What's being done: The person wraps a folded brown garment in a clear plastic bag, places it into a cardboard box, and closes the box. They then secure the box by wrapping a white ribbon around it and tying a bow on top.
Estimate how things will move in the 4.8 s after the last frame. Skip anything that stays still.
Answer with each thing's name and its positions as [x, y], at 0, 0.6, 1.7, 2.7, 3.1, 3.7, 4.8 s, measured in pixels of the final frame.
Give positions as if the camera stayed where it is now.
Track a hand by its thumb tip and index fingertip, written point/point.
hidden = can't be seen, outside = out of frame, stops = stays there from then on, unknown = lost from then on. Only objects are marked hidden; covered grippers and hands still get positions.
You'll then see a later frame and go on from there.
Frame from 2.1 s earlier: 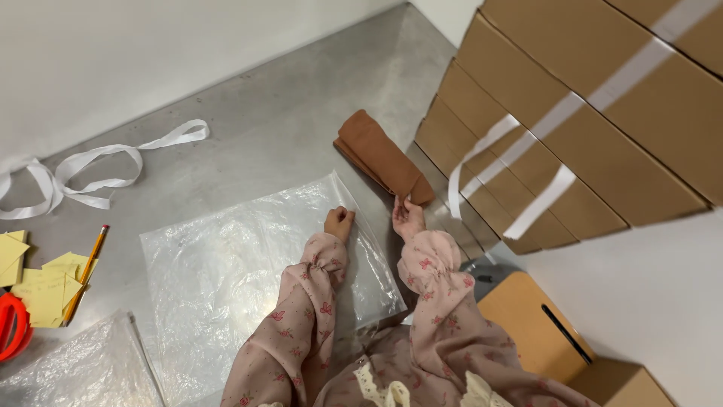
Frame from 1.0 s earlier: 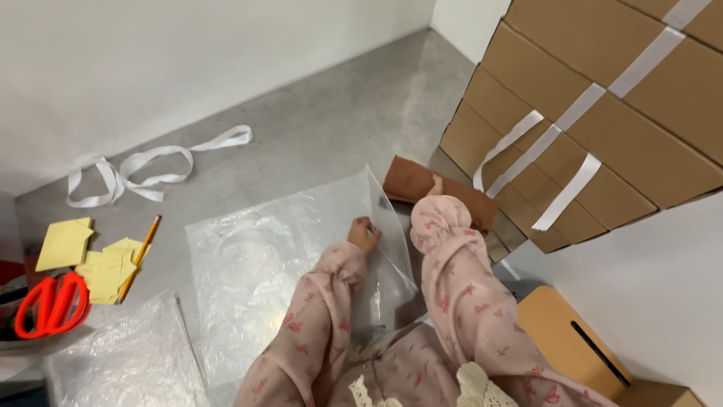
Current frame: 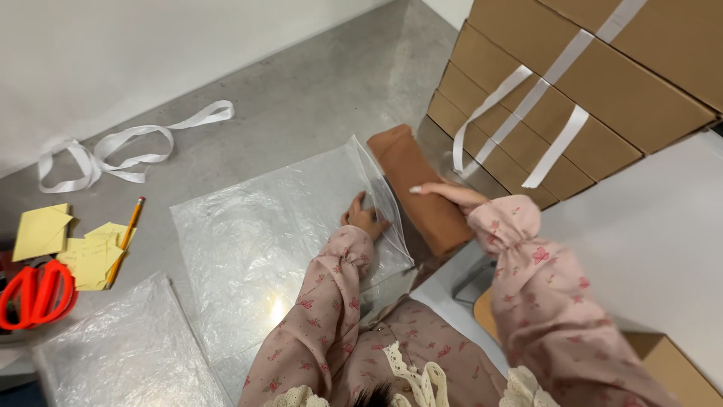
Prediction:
folded brown garment: [419, 190] [427, 200] [384, 181] [340, 162] [331, 169] [303, 142] [281, 98]
clear plastic bag: [288, 249] [279, 244] [356, 142] [341, 161] [332, 166] [323, 161] [326, 157]
left hand: [390, 222]/[380, 215] [363, 188]/[362, 189] [335, 210]/[332, 198] [320, 203]/[310, 216] [313, 221]/[307, 224] [279, 184]/[281, 201] [283, 184]/[278, 195]
right hand: [404, 187]/[418, 176] [414, 211]/[421, 191] [380, 156]/[373, 173] [322, 156]/[330, 161] [322, 175]/[325, 181] [293, 149]/[327, 160] [304, 97]/[322, 93]

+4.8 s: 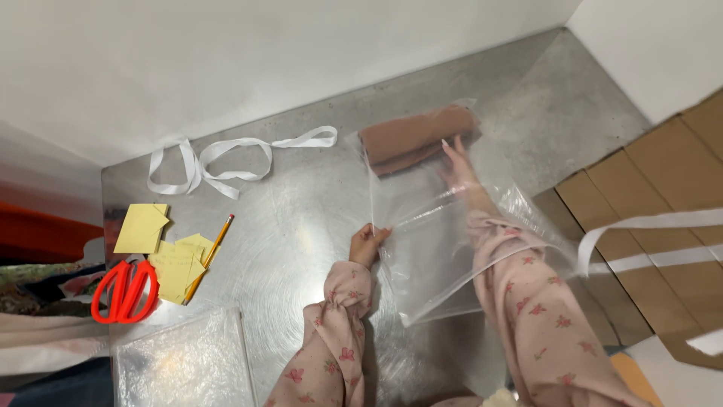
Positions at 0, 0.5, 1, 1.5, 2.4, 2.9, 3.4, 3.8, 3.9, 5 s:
folded brown garment: [418, 138] [421, 147] [434, 160] [425, 196] [416, 251] [446, 272] [417, 233] [413, 232] [412, 229] [409, 239]
clear plastic bag: [446, 209] [444, 215] [452, 234] [433, 273] [421, 302] [447, 269] [416, 263] [414, 261] [414, 261] [416, 282]
left hand: [391, 227]/[382, 236] [397, 261]/[390, 267] [396, 270]/[386, 273] [355, 301]/[346, 303] [330, 260]/[326, 258] [339, 206]/[339, 207] [328, 301]/[326, 302] [347, 258]/[342, 264] [347, 255]/[346, 260] [377, 250]/[349, 234]
right hand: [441, 138]/[458, 132] [525, 268]/[513, 252] [544, 277]/[553, 264] [526, 318]/[526, 312] [537, 250]/[537, 243] [577, 208]/[579, 207] [515, 289]/[517, 288] [491, 259]/[489, 262] [482, 248]/[480, 256] [468, 242]/[488, 219]

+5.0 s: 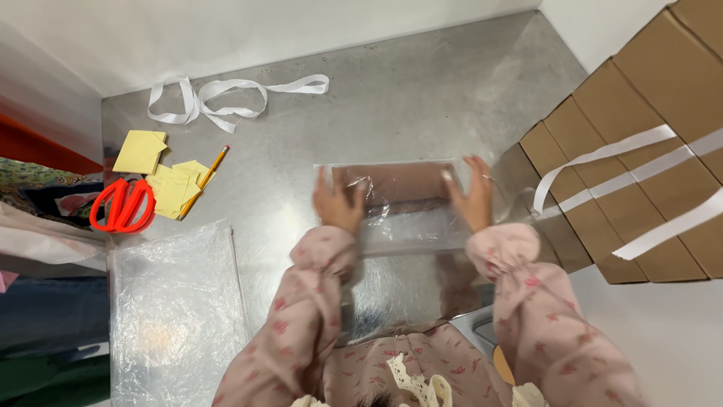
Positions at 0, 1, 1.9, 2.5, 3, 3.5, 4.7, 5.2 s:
folded brown garment: [395, 188] [395, 188] [391, 196] [295, 207] [230, 247] stops
clear plastic bag: [398, 207] [391, 199] [393, 220] [304, 234] [243, 275] stops
left hand: [364, 182]/[338, 167] [391, 199]/[371, 172] [327, 194]/[292, 197] [212, 240]/[207, 244] [161, 291]/[125, 295] [232, 311]/[204, 292] [346, 249]/[348, 241] [542, 372]/[543, 366]
right hand: [445, 176]/[464, 156] [399, 187]/[415, 156] [457, 196]/[463, 196] [376, 193]/[380, 193] [302, 223]/[303, 201] [280, 301]/[262, 279] [528, 261]/[520, 242] outside

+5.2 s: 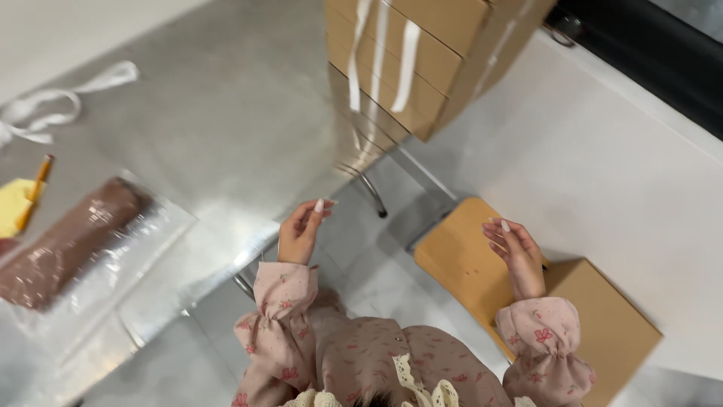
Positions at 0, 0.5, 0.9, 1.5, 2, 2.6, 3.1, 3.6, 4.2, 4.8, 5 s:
cardboard box with hinged lid: [599, 330] [599, 330] [599, 330] [599, 330] [599, 330] [599, 330] [581, 301] [606, 303] outside outside outside
left hand: [321, 204]/[329, 202] [381, 206]/[385, 204] [431, 222]/[433, 221] [485, 273]/[483, 272] [469, 281]/[469, 281] [485, 294]/[486, 294] [488, 302]/[488, 302] [511, 316]/[502, 309] [570, 309]/[538, 271] [500, 365]/[440, 346] [434, 365]/[366, 353]
right hand: [505, 226]/[495, 221] [560, 224]/[547, 222] [572, 246]/[569, 236] [600, 292]/[596, 292] [537, 305]/[537, 303] [518, 335]/[515, 331] [505, 336]/[506, 339] [547, 325]/[548, 320] [622, 280]/[623, 286] [534, 317]/[527, 313] [458, 306]/[462, 306]

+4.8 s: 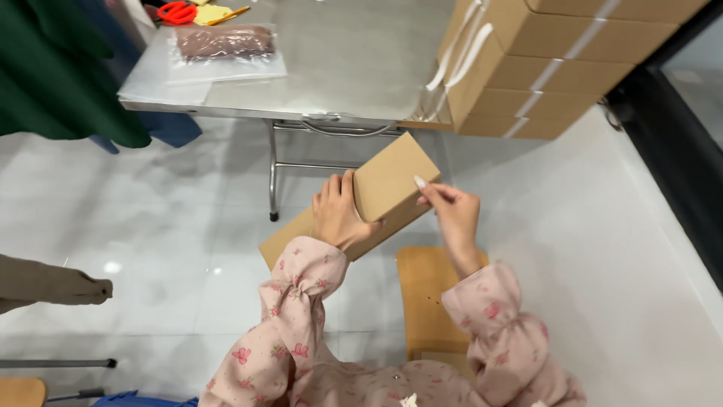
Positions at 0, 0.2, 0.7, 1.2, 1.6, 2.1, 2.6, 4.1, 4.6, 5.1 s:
cardboard box with hinged lid: [356, 206] [314, 176] [274, 107] [328, 72] [360, 54] [358, 64] [362, 63] [359, 27] [355, 9] [359, 7]
left hand: [381, 226]/[354, 173] [342, 192]/[312, 142] [198, 78]/[201, 77] [242, 29]/[255, 67] [288, 42]/[295, 68] [289, 70]/[291, 90] [284, 85]/[288, 95] outside outside [272, 14]/[270, 23]
right hand: [421, 186]/[420, 188] [382, 147]/[385, 158] [374, 86]/[387, 75] [400, 62]/[402, 80] [420, 52]/[427, 75] [413, 66]/[416, 97] [425, 68]/[425, 80] outside outside outside

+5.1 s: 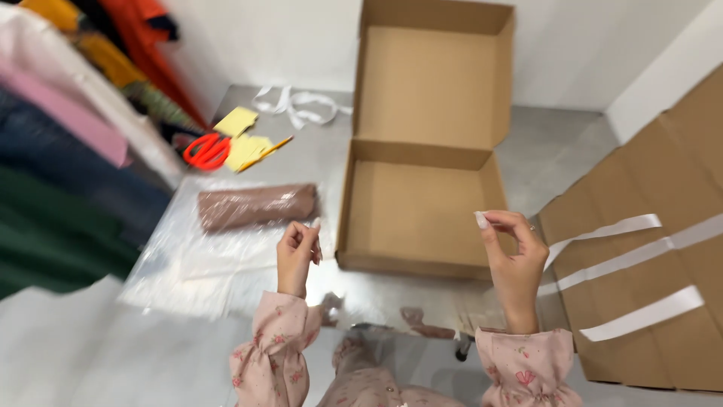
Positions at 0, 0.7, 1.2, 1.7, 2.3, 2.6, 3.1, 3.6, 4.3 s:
folded brown garment: [258, 207] [258, 207] [270, 216] [267, 211] [283, 184] [377, 205] [424, 186] stops
clear plastic bag: [251, 230] [251, 230] [269, 237] [265, 233] [278, 205] [372, 231] [425, 208] stops
left hand: [317, 227]/[313, 241] [214, 230]/[217, 237] [211, 211]/[200, 223] [222, 202]/[216, 215] [248, 148]/[252, 168] [346, 171]/[338, 182] [391, 185]/[377, 181] [382, 181]/[373, 176] [381, 173]/[368, 169]
right hand: [481, 218]/[483, 219] [313, 217]/[312, 211] [308, 198]/[336, 195] [287, 181]/[323, 199] [309, 162]/[342, 176] [419, 195]/[440, 206] [461, 180]/[474, 185] [488, 189]/[494, 172] [484, 194]/[496, 185]

